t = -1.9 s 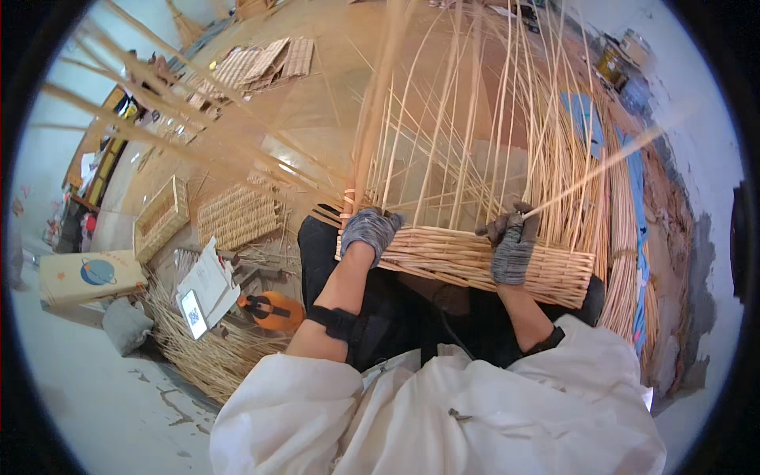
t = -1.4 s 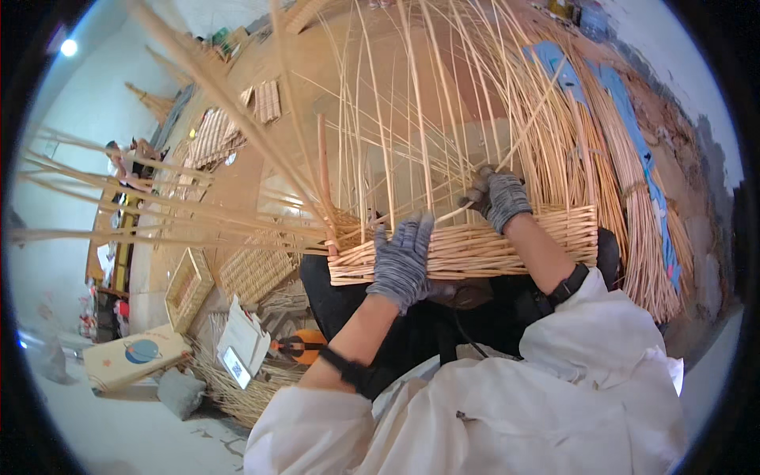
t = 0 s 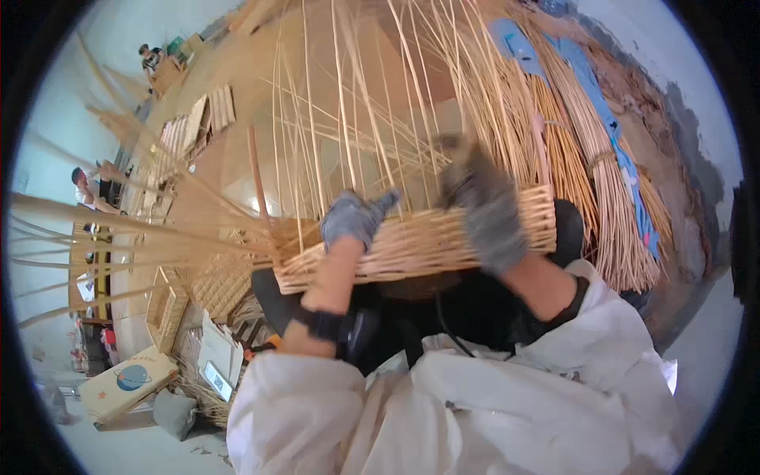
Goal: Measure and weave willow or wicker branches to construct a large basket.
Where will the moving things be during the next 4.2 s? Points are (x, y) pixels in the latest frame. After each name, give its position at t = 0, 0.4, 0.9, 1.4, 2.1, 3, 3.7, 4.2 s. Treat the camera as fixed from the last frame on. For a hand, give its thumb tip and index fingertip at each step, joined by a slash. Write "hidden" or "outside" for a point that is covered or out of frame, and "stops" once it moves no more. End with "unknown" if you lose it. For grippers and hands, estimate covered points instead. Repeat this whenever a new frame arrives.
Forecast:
large unfinished wicker basket: (416, 241) (401, 255) (399, 252) (409, 248) (415, 236) (412, 247) (400, 240) (405, 244)
long willow weaving rod: (461, 137) (596, 176) (439, 95) (548, 110) (609, 144) (601, 155) stops
left hand: (393, 199)/(349, 195) (406, 283)/(397, 226) (453, 215)/(429, 217) (454, 178)/(401, 162) (483, 157)/(472, 142) (502, 180)/(486, 166) (421, 286)/(410, 228) (374, 279)/(375, 230)
right hand: (497, 178)/(492, 172) (505, 196)/(501, 192) (456, 122)/(452, 99) (548, 150)/(537, 126) (563, 164)/(561, 159) (553, 157)/(545, 170) (517, 235)/(531, 184) (508, 284)/(497, 236)

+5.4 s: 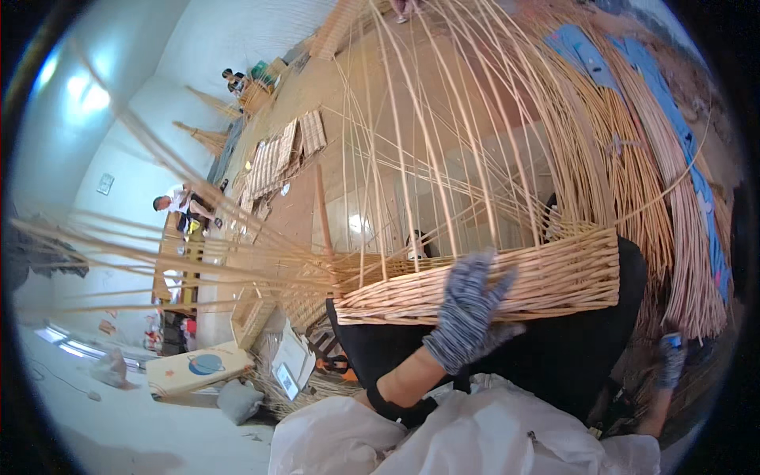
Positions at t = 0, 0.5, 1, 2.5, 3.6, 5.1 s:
large unfinished wicker basket: (475, 279) (448, 279) (448, 279) (511, 265) (511, 279) (476, 274)
tape measure: (672, 343) (529, 285) (437, 132) (630, 90) hidden hidden
left hand: (512, 314)/(501, 258) (367, 312)/(368, 310) (340, 194)/(324, 179) (342, 191)/(338, 168) (385, 293)/(368, 285) (399, 260)/(392, 258)
right hand: (663, 342)/(672, 327) (531, 283)/(539, 278) (440, 131)/(451, 125) (625, 94)/(630, 92) (647, 287)/(649, 274) (402, 188)/(405, 182)

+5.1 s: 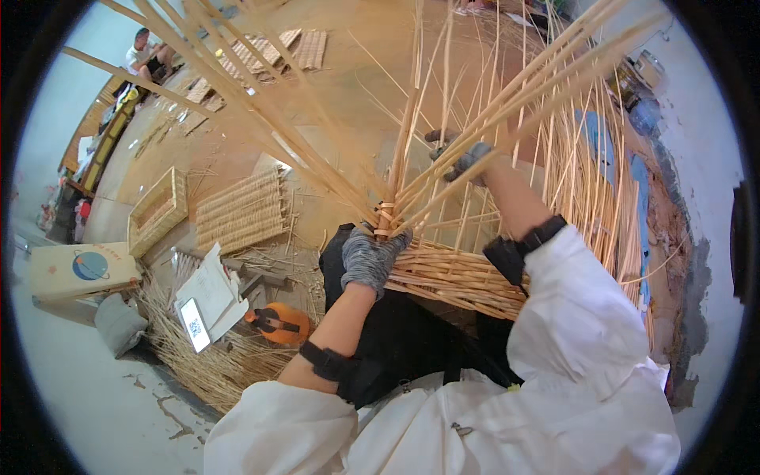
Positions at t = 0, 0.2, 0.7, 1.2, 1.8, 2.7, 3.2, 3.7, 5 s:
large unfinished wicker basket: (469, 275) (465, 279) (469, 279) (494, 284) (493, 281) (491, 285) (480, 286) (499, 287) (483, 277)
long willow weaving rod: (445, 107) (437, 147) (455, 143) (598, 232) (591, 262) (634, 247) (577, 190) (649, 292) (663, 284)
left hand: (403, 236)/(385, 229) (402, 236)/(382, 232) (396, 240)/(376, 236) (344, 251)/(315, 234) (418, 231)/(404, 225) (487, 231)/(458, 206) (510, 266)/(490, 260) (551, 261)/(544, 231) (389, 254)/(380, 227)
right hand: (429, 159)/(428, 154) (427, 171)/(422, 164) (438, 136)/(454, 130) (543, 224)/(534, 225) (530, 239)/(528, 247) (566, 261)/(567, 256) (581, 216)/(590, 202) (616, 283)/(616, 283) (428, 245)/(423, 224)

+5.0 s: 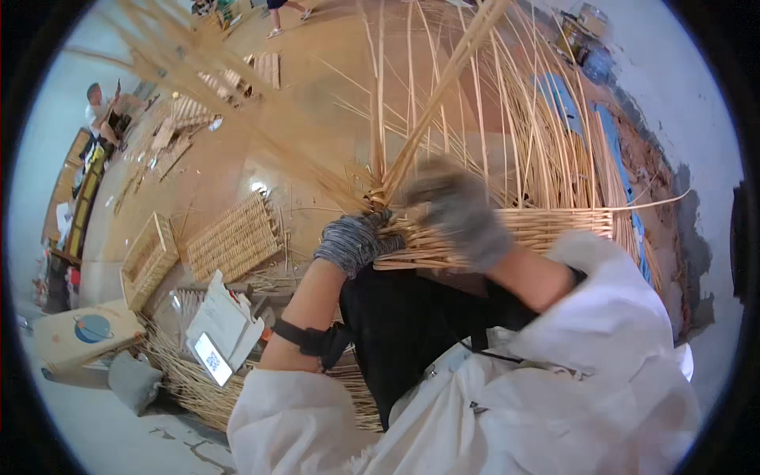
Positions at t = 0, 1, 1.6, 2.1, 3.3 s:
large unfinished wicker basket: (487, 235) (480, 249) (484, 248) (487, 249) (510, 238)
long willow weaving rod: (427, 113) (504, 147) (594, 212) (597, 145) (663, 168)
left hand: (392, 234)/(377, 211) (419, 225)/(399, 225) (471, 225)/(453, 202) (484, 222)/(460, 222) (551, 186)/(533, 203)
right hand: (434, 204)/(424, 186) (491, 163)/(485, 156) (551, 206)/(550, 206) (568, 178)/(561, 170) (635, 184)/(627, 169)

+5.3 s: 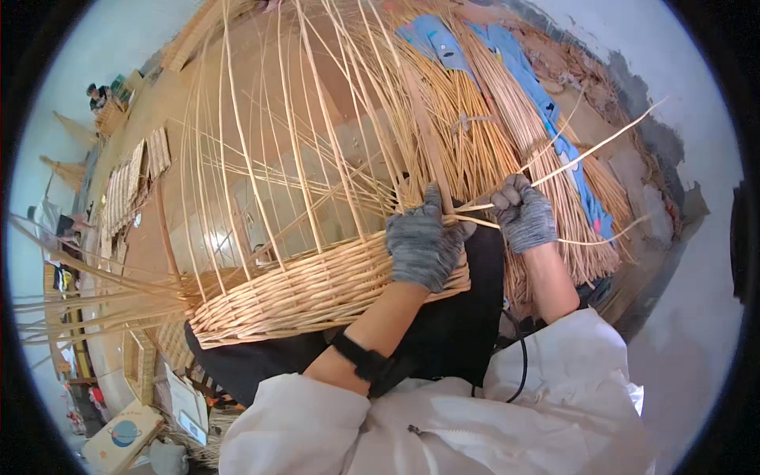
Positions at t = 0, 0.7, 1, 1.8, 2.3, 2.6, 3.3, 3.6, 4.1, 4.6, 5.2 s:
large unfinished wicker basket: (332, 283) (332, 281) (324, 287) (321, 276) (306, 289) (300, 283) (282, 289) (312, 279) (309, 287) (342, 267) (323, 273)
long willow weaving rod: (570, 164) (607, 184) (607, 152) (469, 122) hidden hidden hidden hidden hidden hidden hidden
long willow weaving rod: hidden hidden hidden hidden hidden (222, 290) (287, 243) (295, 209) (231, 184) (345, 151) (348, 123)
left hand: (462, 223)/(423, 191) (531, 196)/(525, 196) (514, 207)/(511, 205) (445, 112)/(453, 134) (164, 308)/(175, 299) (186, 253)/(200, 250) (166, 266)/(189, 254) (213, 293)/(224, 283) (226, 292)/(229, 289) (154, 374)/(149, 359) (240, 282)/(227, 264)
right hand: (518, 170)/(513, 180) (432, 163)/(436, 151) (422, 180)/(434, 181) (438, 191)/(446, 185) (377, 190)/(362, 165) (216, 290)/(231, 273) (287, 226)/(289, 231) (282, 215)/(288, 207) (216, 181)/(223, 167) (310, 202)/(309, 206) (297, 204)/(300, 212)

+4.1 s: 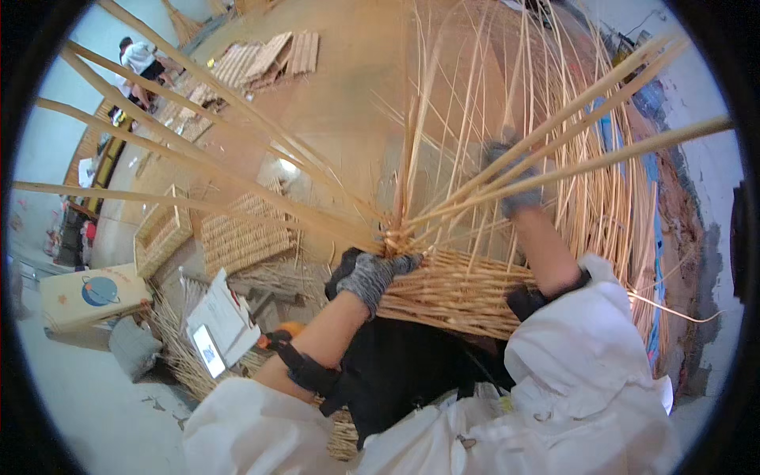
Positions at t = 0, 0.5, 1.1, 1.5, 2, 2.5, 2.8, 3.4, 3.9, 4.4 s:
large unfinished wicker basket: (481, 294) (502, 289) (509, 293) (507, 290) (496, 298) (513, 293) (480, 295) (514, 293) (478, 289) (510, 292)
long willow weaving rod: (505, 166) (608, 226) (629, 216) (628, 229) (527, 118) (647, 267) (583, 176) (660, 284) (624, 202) hidden
left hand: (418, 257)/(406, 251) (267, 310)/(268, 284) (449, 260)/(438, 230) (456, 305)/(463, 246) (482, 263)/(457, 254) (537, 244)/(509, 214) (532, 268)/(518, 263) (572, 235)/(550, 175) (580, 271)/(577, 250) (490, 337)/(519, 268)
right hand: (497, 152)/(500, 142) (552, 236)/(550, 238) (553, 234)/(551, 242) (540, 240)/(536, 250) (548, 187)/(555, 173) (606, 266)/(605, 263) (583, 203)/(580, 191) (637, 275)/(634, 271) (622, 203)/(616, 194) (564, 337)/(582, 281)

